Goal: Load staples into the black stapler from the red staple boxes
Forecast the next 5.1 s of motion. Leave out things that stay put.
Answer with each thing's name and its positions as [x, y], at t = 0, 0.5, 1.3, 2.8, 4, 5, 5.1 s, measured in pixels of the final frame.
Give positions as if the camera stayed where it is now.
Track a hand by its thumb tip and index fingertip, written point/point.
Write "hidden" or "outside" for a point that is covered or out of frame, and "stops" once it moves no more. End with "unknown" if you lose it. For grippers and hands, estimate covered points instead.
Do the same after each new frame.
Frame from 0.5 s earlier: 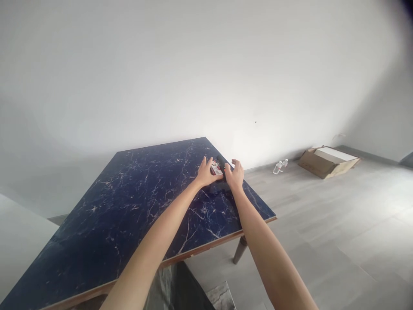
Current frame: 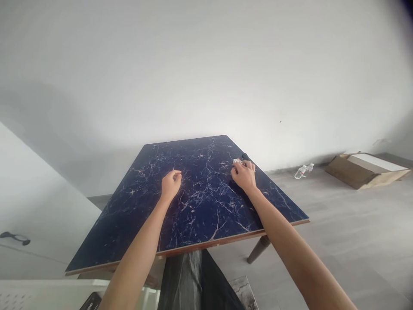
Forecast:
black stapler: [245, 158] [245, 158] [245, 158] [246, 161] [145, 181] stops
small white printed box: [237, 162] [237, 162] [237, 162] [236, 163] [142, 178] stops
left hand: [180, 176]/[182, 175] [190, 182]/[192, 177] [193, 188]/[194, 181] [193, 188]/[194, 182] [142, 181]/[144, 181] [138, 187]/[138, 180] [137, 186]/[135, 180]
right hand: [236, 168]/[233, 166] [207, 173]/[205, 169] [194, 184]/[189, 180] [245, 163]/[250, 156] [151, 186]/[152, 183] [168, 183]/[165, 177] [169, 183]/[165, 177]

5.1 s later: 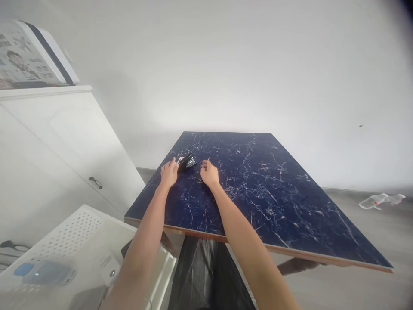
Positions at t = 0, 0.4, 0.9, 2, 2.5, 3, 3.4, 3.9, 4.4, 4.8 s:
black stapler: [187, 161] [186, 162] [187, 163] [199, 163] [191, 160] [186, 159] stops
red staple box: hidden hidden hidden hidden hidden [173, 165] [173, 156] [190, 169] [191, 166] [188, 169]
left hand: [177, 165]/[176, 159] [177, 165]/[178, 164] [182, 169]/[180, 161] [188, 166]/[191, 161] [187, 167]/[185, 159] [174, 168]/[171, 164] [176, 161]/[172, 157] [191, 172]/[188, 165] [191, 167]/[188, 160] [230, 176]/[234, 173]
right hand: [205, 169]/[202, 163] [203, 167]/[201, 163] [199, 168]/[196, 158] [207, 162]/[206, 157] [197, 168]/[198, 157] [205, 167]/[202, 161] [199, 172]/[194, 166] [217, 168]/[212, 161] [268, 166]/[267, 159] [233, 180]/[231, 164]

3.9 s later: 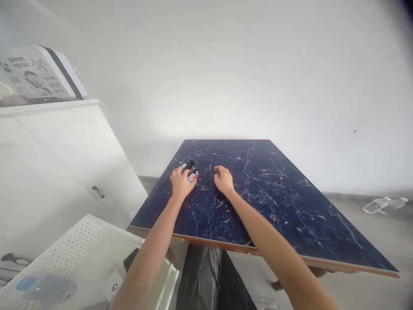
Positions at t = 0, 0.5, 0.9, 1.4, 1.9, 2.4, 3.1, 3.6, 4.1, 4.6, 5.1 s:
black stapler: [189, 166] [189, 166] [189, 166] [189, 166] [190, 165] [208, 174] [225, 182] stops
red staple box: [192, 177] [193, 174] [190, 176] [190, 176] [194, 174] [204, 186] [215, 194] stops
strip of staples: [200, 174] [200, 174] [200, 174] [200, 174] [200, 174] [200, 174] [200, 174] [240, 185] [248, 174] [261, 172] [249, 176]
left hand: [194, 179]/[190, 172] [193, 174]/[190, 167] [232, 183]/[235, 179] [232, 187]/[235, 185] [192, 163]/[186, 161] [211, 177]/[210, 172] [219, 176]/[221, 178] [219, 176]/[220, 179] [222, 182]/[222, 179] [212, 174]/[216, 177] [216, 176]/[218, 180]
right hand: [218, 174]/[214, 168] [267, 172]/[266, 165] [235, 187]/[233, 170] [233, 190]/[228, 180] [232, 189]/[229, 182] [234, 187]/[230, 181] [247, 185]/[246, 184] [241, 187]/[241, 190] [247, 174]/[249, 174] [261, 169]/[264, 169] [247, 173]/[248, 173]

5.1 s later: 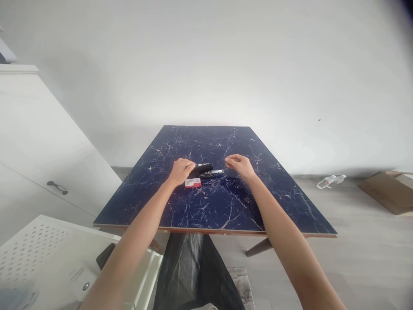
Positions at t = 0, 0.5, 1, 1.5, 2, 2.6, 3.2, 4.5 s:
strip of staples: [226, 163] [219, 165] [214, 170] [215, 169] [222, 162] [225, 159] [221, 164] [225, 165]
left hand: [194, 164]/[197, 168] [198, 167]/[198, 168] [200, 169]/[200, 167] stops
right hand: [225, 160]/[227, 160] [220, 167]/[220, 166] [219, 173]/[216, 175] [217, 171]/[214, 169] [224, 162]/[221, 161] [225, 161]/[224, 158] [225, 167]/[222, 163] [226, 166]/[225, 164]

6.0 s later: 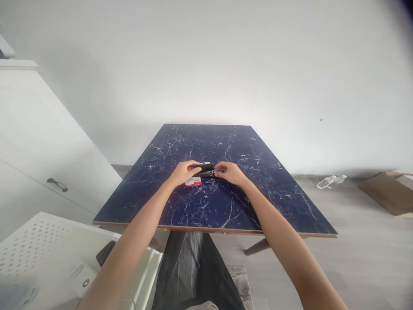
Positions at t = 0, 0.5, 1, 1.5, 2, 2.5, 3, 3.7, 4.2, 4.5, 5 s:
black stapler: [204, 170] [204, 169] [204, 169] [204, 170] [204, 170] [199, 170] [204, 166] [215, 171] stops
red staple box: [194, 182] [194, 182] [194, 182] [194, 182] [194, 182] [194, 182] [194, 182] [206, 180] [205, 180] [205, 180] hidden
red staple box: hidden hidden hidden hidden hidden hidden hidden [192, 165] [192, 175] [193, 177] [205, 179]
left hand: [200, 168]/[202, 165] [200, 168]/[202, 166] [200, 168]/[201, 166] [200, 168]/[201, 165] [201, 168]/[201, 166] [195, 175]/[195, 167] [202, 175]/[201, 165] [210, 187]/[212, 174] [190, 172]/[194, 168] [192, 183]/[198, 170] [206, 189]/[208, 169]
right hand: [216, 174]/[215, 170] [217, 173]/[214, 172] [216, 175]/[214, 175] [218, 172]/[216, 172] [217, 173]/[216, 172] [222, 171]/[226, 173] [217, 169]/[220, 173] stops

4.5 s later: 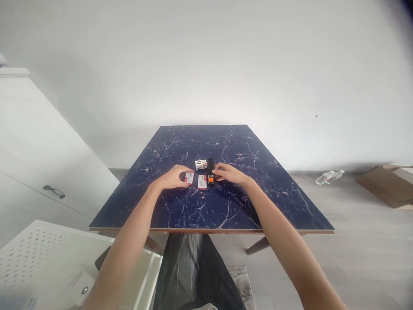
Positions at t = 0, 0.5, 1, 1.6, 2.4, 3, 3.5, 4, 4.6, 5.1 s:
black stapler: [211, 171] [211, 171] [211, 171] [210, 172] [211, 171] [210, 171] [239, 162] [270, 161] stops
red staple box: [189, 178] [202, 180] [202, 177] [203, 178] [203, 178] [202, 177] [232, 168] [263, 163] [261, 167] [261, 167]
small white printed box: [201, 164] [201, 164] [201, 164] [201, 164] [200, 165] [202, 166] [230, 159] [260, 155] [256, 158] [256, 158]
left hand: [188, 184]/[194, 172] [203, 190]/[204, 170] [205, 187]/[205, 167] [205, 188]/[206, 167] [198, 165]/[200, 166] [205, 186]/[205, 167] [233, 179]/[232, 160] [264, 173]/[255, 153] [209, 158]/[208, 168] [194, 152]/[198, 163]
right hand: [212, 171]/[215, 172] [212, 171]/[216, 172] [212, 172]/[216, 172] [211, 172]/[216, 172] [211, 172]/[216, 173] [212, 171]/[216, 172] [240, 162]/[244, 164] [294, 158]/[293, 163] [209, 155]/[213, 162] [207, 155]/[211, 165]

